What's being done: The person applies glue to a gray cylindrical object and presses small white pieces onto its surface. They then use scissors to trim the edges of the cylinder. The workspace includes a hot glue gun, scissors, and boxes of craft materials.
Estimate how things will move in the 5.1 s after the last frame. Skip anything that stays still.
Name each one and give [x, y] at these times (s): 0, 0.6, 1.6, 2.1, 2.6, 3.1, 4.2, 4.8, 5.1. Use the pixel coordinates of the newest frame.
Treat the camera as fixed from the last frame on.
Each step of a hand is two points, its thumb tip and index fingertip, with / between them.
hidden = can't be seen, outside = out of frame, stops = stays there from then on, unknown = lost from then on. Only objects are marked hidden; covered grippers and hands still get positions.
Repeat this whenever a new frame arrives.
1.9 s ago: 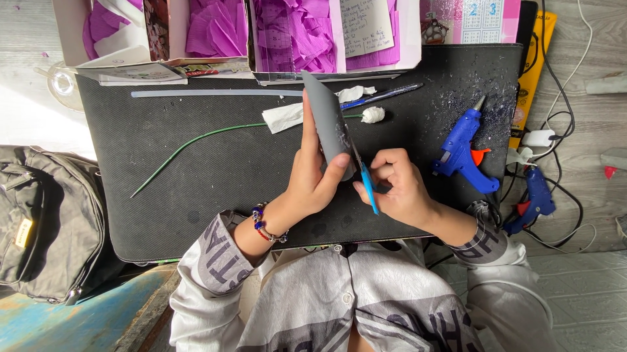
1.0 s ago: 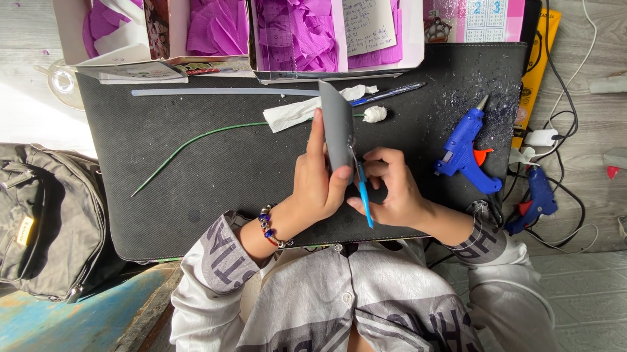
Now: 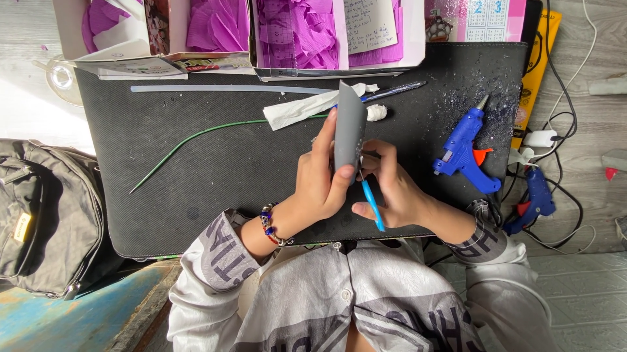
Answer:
gray plastic tube: [349, 130] [347, 130] [352, 145] [357, 139] [342, 124] [333, 127] [305, 137] [334, 139] [349, 143]
blue-handled scissors: [365, 185] [362, 186] [367, 186] [371, 184] [369, 173] [388, 147] [440, 89] [423, 51] [423, 51]
left hand: [343, 166]/[329, 113] [338, 170]/[324, 117] [348, 174]/[332, 121] [352, 172]/[342, 118] [337, 161]/[335, 115] [358, 161]/[361, 134] [345, 147]/[338, 134] [332, 130]/[353, 143] [340, 148]/[369, 142]
right hand: [352, 208]/[359, 151] [344, 207]/[361, 160] [347, 205]/[352, 161] [359, 191]/[369, 155] [356, 184]/[369, 145] [370, 176]/[390, 149] [419, 115]/[437, 75] [485, 108]/[391, 133] [447, 103]/[422, 136]

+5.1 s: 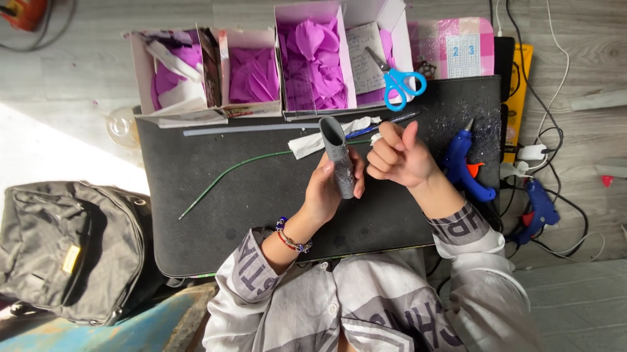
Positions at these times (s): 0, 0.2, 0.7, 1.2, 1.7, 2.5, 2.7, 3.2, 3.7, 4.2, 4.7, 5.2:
gray plastic tube: [338, 156] [343, 162] [340, 165] [363, 167] [365, 149] [359, 126] [355, 125] [341, 133] [357, 141] [379, 143] [375, 145] [373, 141]
left hand: [330, 161]/[355, 155] [335, 170]/[358, 162] [344, 180]/[337, 155] [363, 180]/[365, 153] [363, 160]/[363, 133] [358, 142]/[351, 117] [359, 138]/[350, 113] [329, 136]/[348, 124] [353, 153]/[361, 122] [374, 156]/[378, 134] [370, 153]/[374, 136] [369, 155]/[367, 134]
right hand: [417, 118]/[400, 147] [423, 128]/[403, 149] [375, 191]/[375, 178] [359, 178]/[358, 169] [347, 160]/[353, 151] [356, 148]/[352, 144] [353, 143]/[356, 148] [367, 163]/[359, 171] [363, 172]/[377, 168] [376, 169]/[383, 172] [384, 162]/[384, 170] [374, 163]/[377, 167]

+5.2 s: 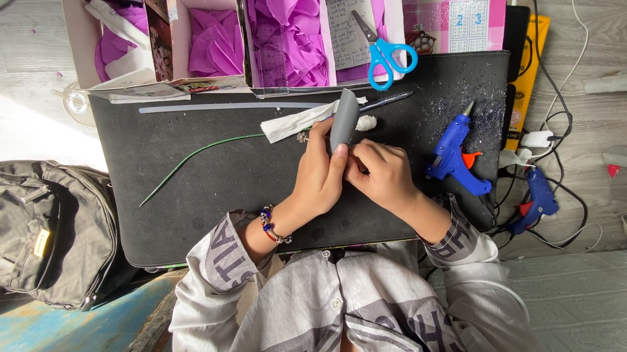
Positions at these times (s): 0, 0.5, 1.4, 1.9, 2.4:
gray plastic tube: [343, 129] [350, 130] [337, 136] [346, 137] [321, 137]
left hand: [338, 146]/[338, 121] [343, 145]/[349, 122] [336, 156]/[326, 124] [341, 157]/[336, 124] [321, 156]/[312, 126]
right hand: [348, 153]/[352, 157] [354, 156]/[359, 167] [346, 158]/[349, 157] [355, 164]/[361, 164] [334, 172]/[342, 138]

